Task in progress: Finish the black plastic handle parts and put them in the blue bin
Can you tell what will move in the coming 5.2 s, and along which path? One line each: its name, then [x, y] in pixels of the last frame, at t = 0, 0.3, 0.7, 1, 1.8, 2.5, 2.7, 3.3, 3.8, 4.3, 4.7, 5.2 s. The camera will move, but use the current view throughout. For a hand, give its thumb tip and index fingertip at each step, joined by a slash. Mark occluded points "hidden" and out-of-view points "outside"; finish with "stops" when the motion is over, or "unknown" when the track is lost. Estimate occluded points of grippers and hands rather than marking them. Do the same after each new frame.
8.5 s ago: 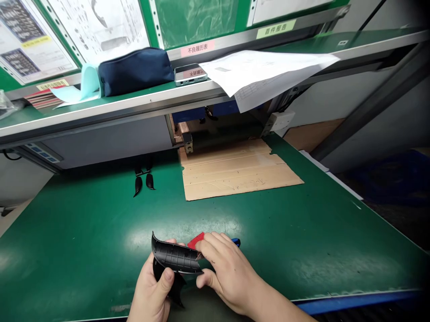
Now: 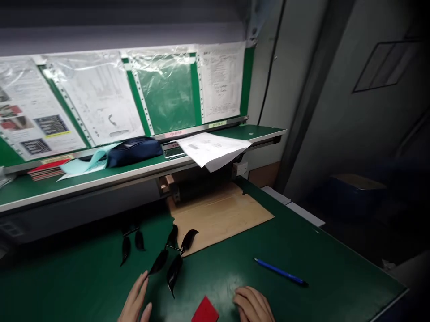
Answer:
red square sanding pad: [205, 311] outside [191, 310] [202, 300] [164, 308] [169, 313] [177, 272] [177, 297] [191, 313] hidden hidden hidden
cluster of black handle parts on a sprue: [173, 258] [173, 258] [140, 321] [135, 315] outside outside outside outside [113, 313] [168, 319] outside [151, 306]

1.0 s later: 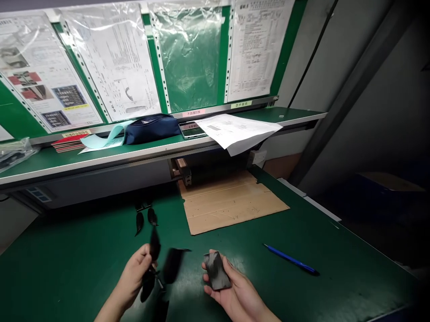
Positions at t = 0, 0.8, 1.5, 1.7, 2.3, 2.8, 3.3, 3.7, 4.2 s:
red square sanding pad: [217, 271] [184, 274] [188, 278] [194, 245] [195, 266] [205, 280] hidden hidden hidden
cluster of black handle parts on a sprue: [159, 276] [157, 291] [162, 296] [166, 292] [171, 293] [141, 271] [188, 283] [179, 291] [171, 269]
left hand: [152, 249]/[154, 258] [176, 274]/[180, 290] [178, 277]/[180, 299] [178, 274]/[186, 287] [181, 273]/[189, 281] [153, 247]/[163, 242] [187, 281]/[183, 265] [177, 306]/[158, 305] [161, 272]/[164, 283]
right hand: [227, 256]/[211, 251] [195, 279]/[176, 279] [197, 281]/[180, 282] [204, 256]/[192, 251] [198, 263]/[190, 265] [205, 289]/[197, 281] [198, 289]/[194, 283] [195, 290]/[189, 288] [182, 276]/[179, 254]

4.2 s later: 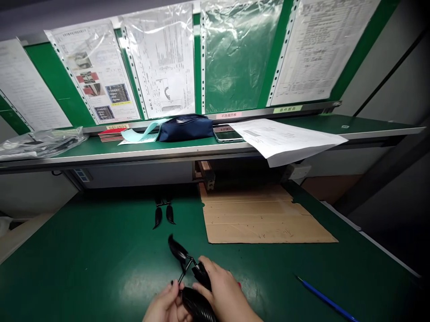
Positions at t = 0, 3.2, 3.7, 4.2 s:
blue pen-shaped deburring tool: [327, 300] [328, 302] outside [249, 316]
right hand: [200, 285]/[198, 261] [320, 301]/[318, 294] outside outside

